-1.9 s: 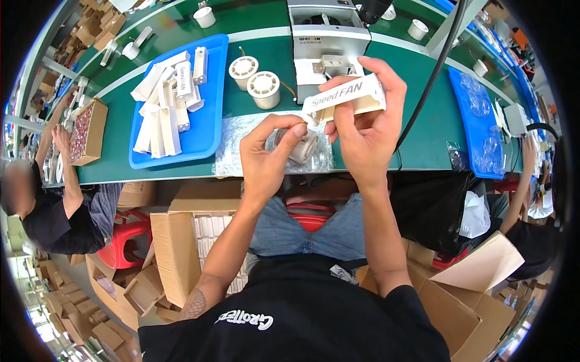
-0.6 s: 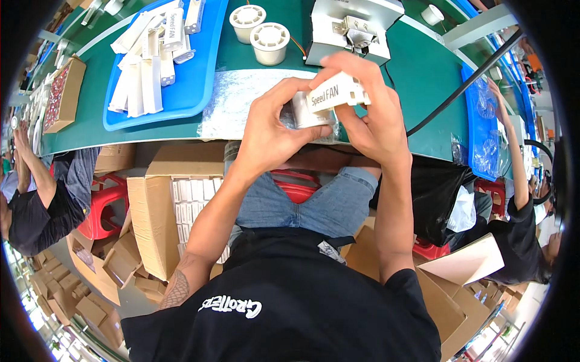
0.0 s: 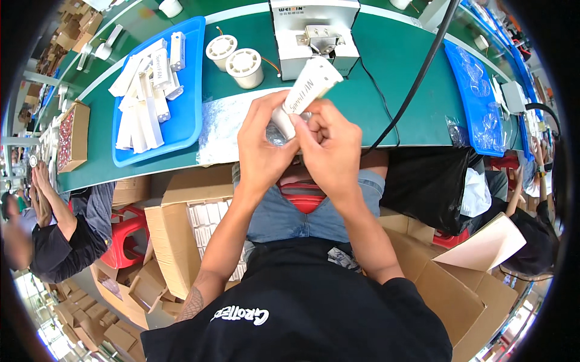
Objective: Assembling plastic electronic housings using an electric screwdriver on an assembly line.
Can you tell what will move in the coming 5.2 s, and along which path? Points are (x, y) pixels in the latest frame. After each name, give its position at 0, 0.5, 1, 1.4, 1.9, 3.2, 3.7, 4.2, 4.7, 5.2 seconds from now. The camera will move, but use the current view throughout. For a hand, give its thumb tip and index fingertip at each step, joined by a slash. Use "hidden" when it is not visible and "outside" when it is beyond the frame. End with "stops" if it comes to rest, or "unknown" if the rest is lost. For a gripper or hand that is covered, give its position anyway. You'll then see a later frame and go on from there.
white Speed FAN handle housing: (310, 87) (300, 104) (305, 88) (320, 97) (301, 113) (308, 76) (311, 76) (303, 81) (294, 84) (301, 78)
white round fan motor housing: (285, 123) (286, 129) (286, 118) (294, 120) (281, 132) (295, 110) stops
black electric screwdriver: outside outside outside outside outside (354, 11) (344, 11) outside outside (355, 12)
left hand: (302, 129)/(289, 93) (301, 138)/(288, 104) (315, 112)/(300, 102) (322, 114)/(303, 107) (304, 141)/(293, 111) (302, 124)/(291, 84) (304, 125)/(292, 83) (305, 123)/(291, 86) stops
right hand: (295, 120)/(299, 111) (359, 103)/(358, 87) outside unknown

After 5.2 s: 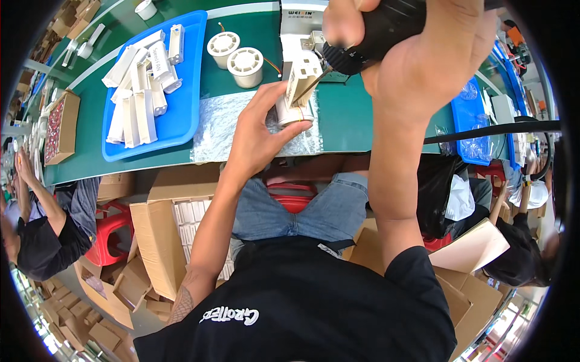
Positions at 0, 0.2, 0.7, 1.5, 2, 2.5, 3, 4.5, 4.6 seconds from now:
white Speed FAN handle housing: (303, 80) (304, 80) (300, 82) (312, 78) (307, 78) (305, 81) (248, 15) outside outside
white round fan motor housing: (295, 111) (296, 112) (294, 111) (305, 109) (298, 111) (298, 110) (242, 69) (153, 10) (153, 10)
black electric screwdriver: (385, 32) (379, 29) (341, 33) (443, 35) (374, 28) (326, 38) (480, 56) outside outside
white round fan motor housing: hidden hidden hidden hidden hidden hidden outside (179, 71) (180, 90)
left hand: (307, 127)/(290, 87) (310, 128)/(294, 87) (308, 126)/(295, 86) (316, 125)/(302, 85) (310, 125)/(295, 85) (313, 123)/(299, 83) (260, 89)/(234, 40) (172, 82)/(179, 55) (185, 113)/(188, 85)

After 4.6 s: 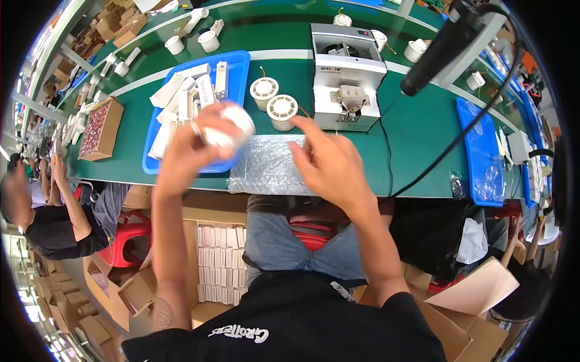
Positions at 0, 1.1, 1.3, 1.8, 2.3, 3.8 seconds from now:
white round fan motor housing: (228, 127) (325, 161) (317, 162) (326, 157) (321, 167) (312, 160)
white Speed FAN handle housing: (206, 91) (206, 91) (206, 91) (212, 78) (369, 143) (340, 131)
left hand: (230, 147)/(234, 123) (321, 189)/(334, 169) (316, 189)/(326, 175) (325, 182)/(333, 167) (328, 157)/(333, 148) (326, 169)/(321, 139)
right hand: (307, 146)/(307, 129) (405, 89)/(420, 81) (208, 98)/(217, 94) (222, 95)/(231, 74) (368, 126)/(388, 119) (335, 176)/(332, 161)

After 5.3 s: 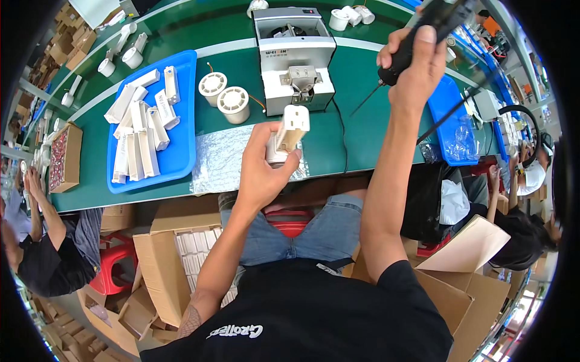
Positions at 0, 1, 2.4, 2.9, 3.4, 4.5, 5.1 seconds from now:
black electric screwdriver: (426, 34) (347, 68) (410, 53) (328, 36) (340, 59) (403, 25) (378, 35)
white round fan motor housing: (279, 152) (274, 148) (280, 144) (270, 139) (267, 139) (267, 140) (271, 136)
white Speed FAN handle housing: (292, 129) (285, 116) (296, 112) (268, 112) (276, 107) (273, 108) (283, 105)
left hand: (298, 155)/(286, 130) (291, 159)/(275, 120) (290, 157)/(277, 119) (283, 152)/(265, 119) (284, 150)/(266, 114) (290, 151)/(273, 115) (292, 149)/(267, 106)
right hand: (430, 31)/(416, 11) outside (467, 13)/outside outside outside outside outside

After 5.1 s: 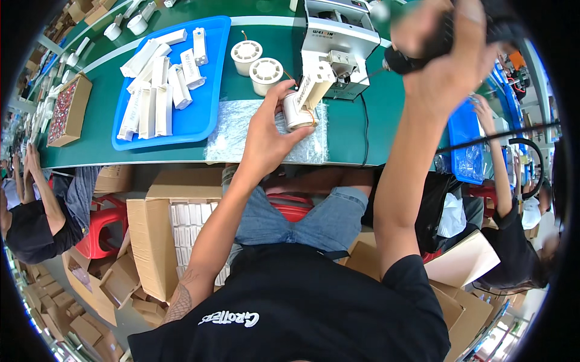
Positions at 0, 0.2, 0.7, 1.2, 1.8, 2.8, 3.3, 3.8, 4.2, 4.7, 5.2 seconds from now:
black electric screwdriver: (440, 41) (438, 59) (361, 40) outside (480, 87) (436, 7) stops
white round fan motor housing: (299, 112) (293, 113) (293, 114) (295, 116) (299, 109) (179, 3) (156, 10) stops
white Speed FAN handle housing: (314, 85) (307, 83) (306, 85) (298, 79) (288, 71) outside outside stops
white round fan motor housing: hidden hidden hidden hidden outside outside outside (112, 40) (187, 153) (249, 106) (288, 123)
white Speed FAN handle housing: (199, 46) (199, 46) (199, 46) (199, 46) (199, 46) (199, 46) (199, 46) (199, 46) (200, 51) (342, 112) (343, 123)
left hand: (312, 130)/(295, 84) (307, 131)/(291, 91) (306, 132)/(289, 91) (295, 133)/(279, 97) (307, 124)/(288, 84) (183, 1)/(182, 8) (283, 2)/outside (126, 40)/(124, 17) (218, 159)/(215, 130) (277, 133)/(280, 120) (306, 142)/(310, 130)

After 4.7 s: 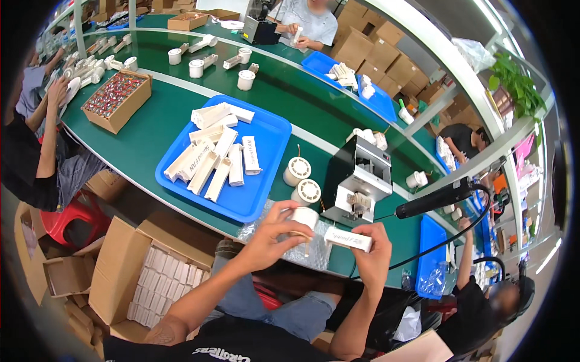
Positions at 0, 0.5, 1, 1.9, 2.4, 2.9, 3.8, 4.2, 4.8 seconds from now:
black electric screwdriver: (435, 198) (435, 198) (435, 198) (435, 198) (435, 198) (435, 198) (435, 198) (428, 209) (402, 191)
white round fan motor housing: (304, 222) (319, 240) (333, 238) (323, 238) (325, 238) (325, 239) (317, 237) (314, 237) (326, 236)
white Speed FAN handle housing: (349, 239) (345, 246) (377, 229) (335, 229) (333, 231) (321, 216) (322, 226) (298, 214) (320, 213)
left hand: (303, 242)/(310, 234) (317, 254)/(324, 246) (328, 232)/(326, 228) (313, 248)/(320, 217) (313, 248)/(321, 217) (316, 246)/(316, 219) (313, 246)/(315, 221) (303, 248)/(303, 220) (316, 248)/(317, 218)
right hand: (348, 242)/(355, 226) (334, 249)/(346, 237) (371, 227)/(380, 221) (324, 237)/(337, 218) (323, 239)/(336, 220) (344, 245)/(353, 237) (324, 261)/(330, 257) (427, 182)/(426, 177) (444, 162)/(436, 153)

